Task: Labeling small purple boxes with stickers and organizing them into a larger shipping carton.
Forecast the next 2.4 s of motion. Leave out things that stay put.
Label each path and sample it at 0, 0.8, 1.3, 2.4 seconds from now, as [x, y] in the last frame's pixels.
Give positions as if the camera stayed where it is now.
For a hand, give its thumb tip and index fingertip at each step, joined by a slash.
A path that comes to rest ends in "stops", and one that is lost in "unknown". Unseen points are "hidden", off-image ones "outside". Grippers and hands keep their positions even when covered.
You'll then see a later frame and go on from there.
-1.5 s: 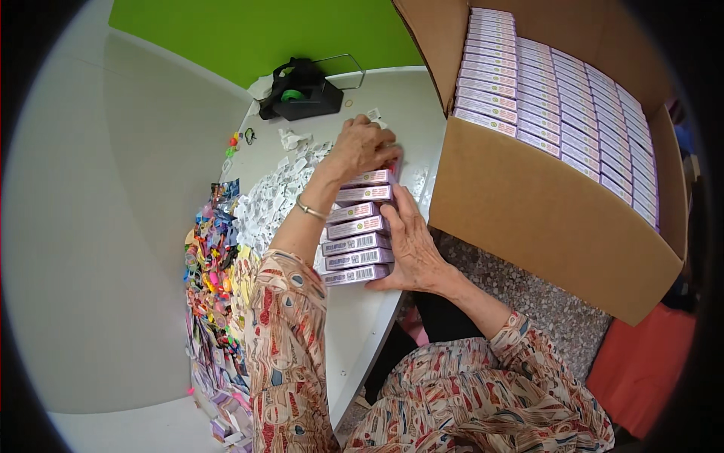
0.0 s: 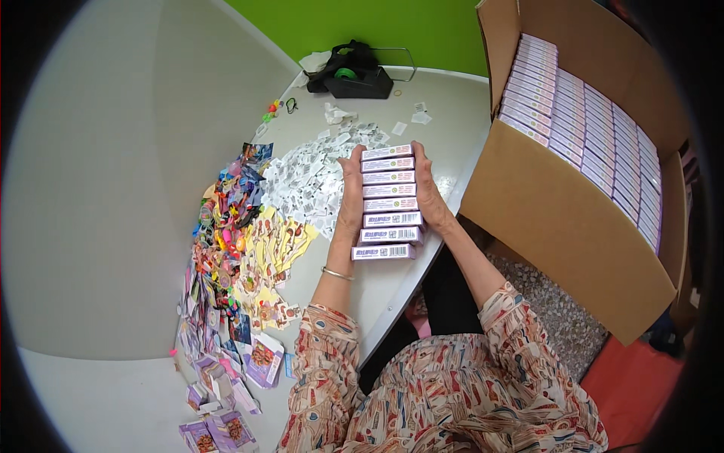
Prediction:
stack of small purple boxes: [388, 200] [385, 201] [384, 200] [499, 136]
left hand: [338, 157]/[363, 148] [327, 223]/[337, 199] [353, 258]/[336, 241] [488, 263]/[464, 200]
right hand: [424, 161]/[413, 144] [427, 189]/[413, 155] [413, 128]/[422, 105] [494, 44]/[504, 62]

